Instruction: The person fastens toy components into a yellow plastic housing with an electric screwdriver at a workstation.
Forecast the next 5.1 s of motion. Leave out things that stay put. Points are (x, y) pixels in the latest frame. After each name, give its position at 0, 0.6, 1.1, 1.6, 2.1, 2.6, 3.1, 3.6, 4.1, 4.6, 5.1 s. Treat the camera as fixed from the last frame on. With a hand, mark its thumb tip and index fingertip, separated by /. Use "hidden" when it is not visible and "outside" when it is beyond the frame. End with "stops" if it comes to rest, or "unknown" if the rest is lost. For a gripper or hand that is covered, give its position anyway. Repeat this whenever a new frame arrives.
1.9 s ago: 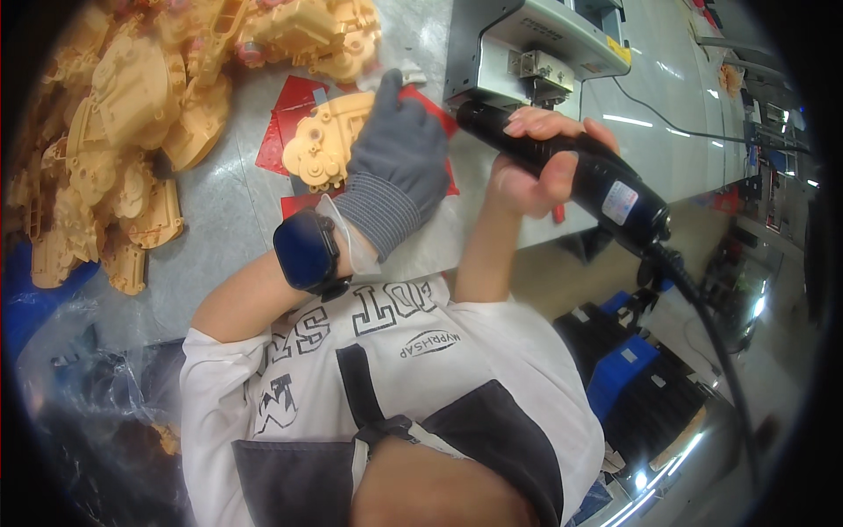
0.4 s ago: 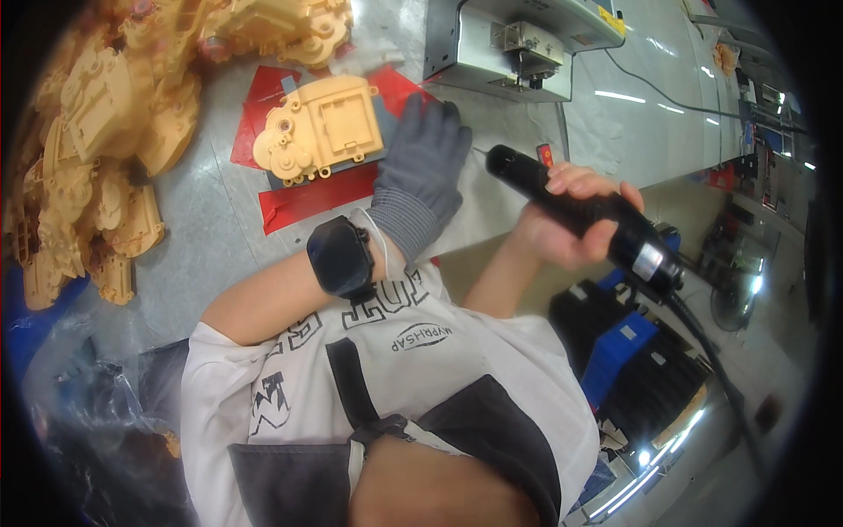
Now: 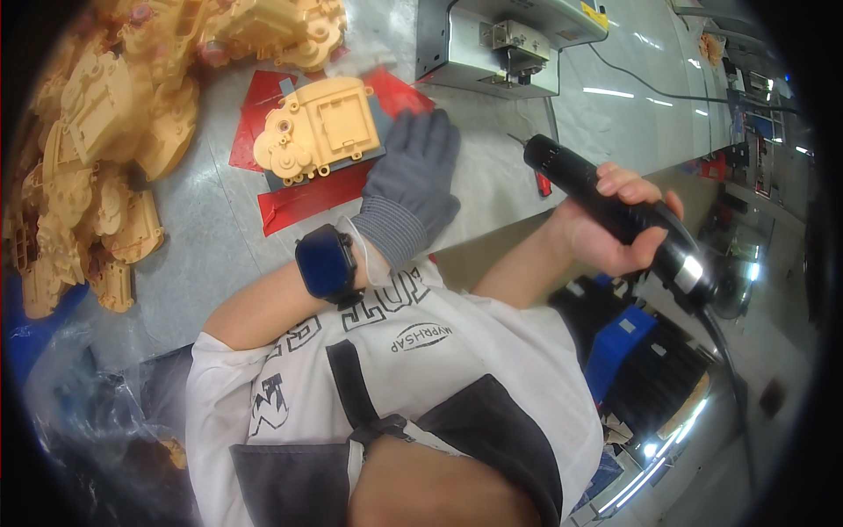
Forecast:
black electric screwdriver: (619, 213) (657, 83) (611, 158) (647, 107) (469, 187) (445, 160) (403, 138) (693, 171) (657, 73) (347, 225) (287, 202)
left hand: (453, 190)/(451, 126) (234, 170)/(252, 157) (280, 150)/(278, 102) (281, 156)/(275, 103) (281, 162)/(276, 105) (282, 165)/(274, 107) (287, 161)/(280, 103) (290, 165)/(280, 107) (291, 165)/(279, 107) (275, 153)/(279, 110) (275, 154)/(278, 106)
right hand: (662, 248)/(673, 200) (691, 54)/(686, 27) (689, 188)/(695, 64) (680, 92)/(669, 55) (508, 269)/(531, 44) (499, 218)/(487, 29) (409, 216)/(433, 45) (753, 201)/(770, 139) (611, 29)/(656, 15) (313, 242)/(338, 22) (251, 193)/(235, 83)

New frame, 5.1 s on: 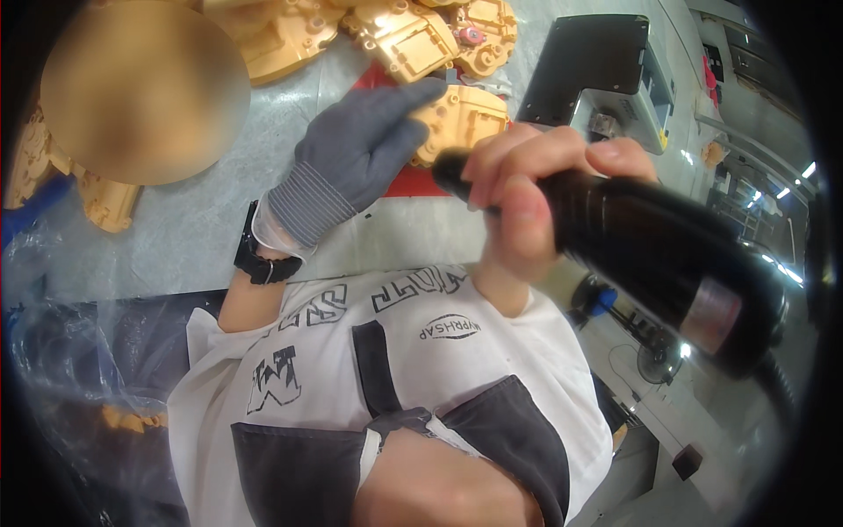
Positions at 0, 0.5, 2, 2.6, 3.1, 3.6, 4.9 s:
black electric screwdriver: (619, 237) (610, 240) (551, 211) (701, 240) (685, 221) (668, 123) (675, 266)
left hand: (410, 130)/(433, 88) (422, 133)/(437, 90) (428, 118)/(438, 78) (412, 118)/(412, 89) (407, 122)/(402, 92) (416, 127)/(422, 86) (47, 388)/(86, 412)
right hand: (509, 186)/(602, 131) (503, 207)/(623, 122) (516, 222)/(650, 146) (707, 213)/(734, 220) (667, 184)/(716, 153) (594, 64)/(646, 28) (695, 265)/(710, 253)

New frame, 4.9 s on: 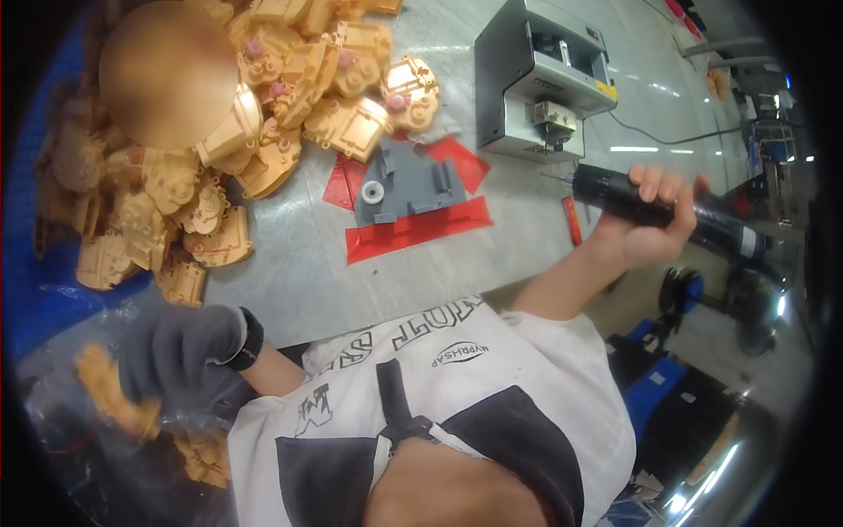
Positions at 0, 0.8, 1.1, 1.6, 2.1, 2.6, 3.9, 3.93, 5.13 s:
black electric screwdriver: (669, 211) (662, 234) (654, 214) (613, 173) (675, 187) (682, 143) (646, 193) (646, 192) (520, 188)
yellow plastic housing: hidden (452, 70) (421, 169) (436, 171) (430, 185) (429, 173) (418, 181) stops
left hand: (127, 368)/(153, 393) (450, 103)/(456, 53) (402, 172)/(414, 135) (428, 163)/(413, 124) (446, 200)/(441, 132) (431, 207)/(439, 132) (412, 211)/(426, 139) (414, 211)/(430, 139) (411, 224)/(414, 148)
right hand: (687, 197)/(703, 175) (669, 217)/(686, 201) (665, 201)/(674, 179) (644, 152)/(635, 145) (665, 166)/(661, 158) (652, 108)/(678, 103) (676, 187)/(696, 141) (675, 185)/(695, 140) (466, 175)/(522, 117)

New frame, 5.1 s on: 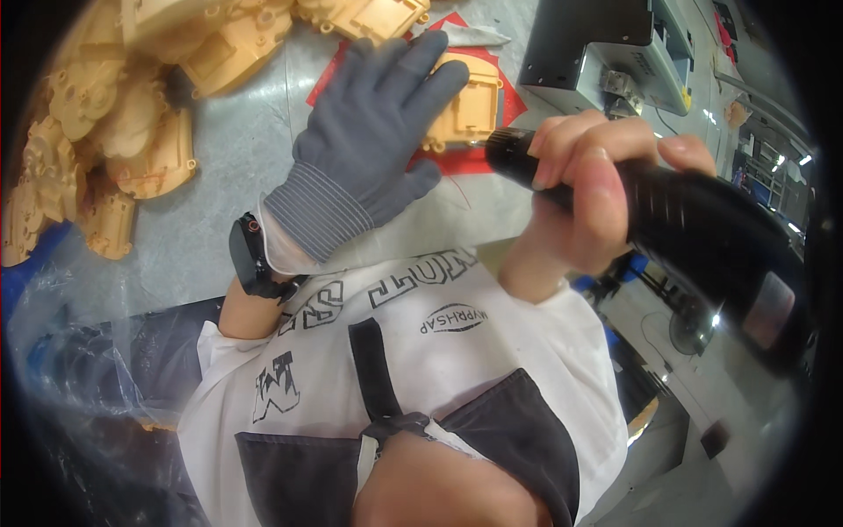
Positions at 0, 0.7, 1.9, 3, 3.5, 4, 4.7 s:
black electric screwdriver: (652, 217) (730, 219) (612, 224) (719, 165) (668, 62) (619, 34) (600, 27)
left hand: (421, 159)/(460, 64) (373, 142)/(448, 79) (375, 140)/(428, 48) (415, 126)/(404, 47) (419, 129)/(408, 48) (419, 134)/(403, 53) (416, 138)/(405, 55)
right hand: (582, 157)/(683, 129) (734, 187)/(755, 186) (482, 184)/(625, 121) unknown

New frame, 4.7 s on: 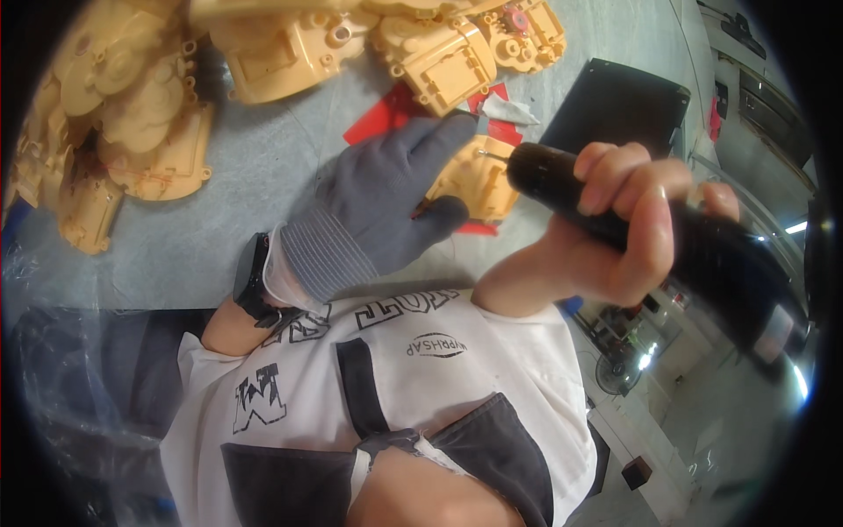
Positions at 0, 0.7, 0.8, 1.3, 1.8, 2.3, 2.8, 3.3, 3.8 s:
black electric screwdriver: (659, 237) (654, 198) (657, 233) (675, 295) (654, 297) (638, 296) (643, 308) (680, 261) (648, 344)
yellow plastic housing: (476, 179) (471, 176) (493, 179) hidden hidden hidden hidden hidden hidden
yellow plastic housing: (88, 213) (88, 213) (88, 213) (88, 213) (55, 234) (500, 204) (497, 191) (488, 184) (495, 186)
left hand: (443, 203)/(460, 122) (461, 187)/(454, 116) (475, 182)/(466, 114) (260, 452)/(292, 453) (72, 195)/(31, 227) (509, 237)/(511, 183) (469, 225)/(527, 162) (448, 210)/(519, 183) (479, 203)/(521, 151)
right hand: (659, 216)/(733, 183) (662, 192)/(692, 161) (682, 238)/(701, 214) (697, 305)/(717, 288) (668, 295)/(688, 276) (652, 295)/(669, 278) (658, 303)/(674, 295) (684, 236)/(699, 237) (637, 334)/(688, 307)

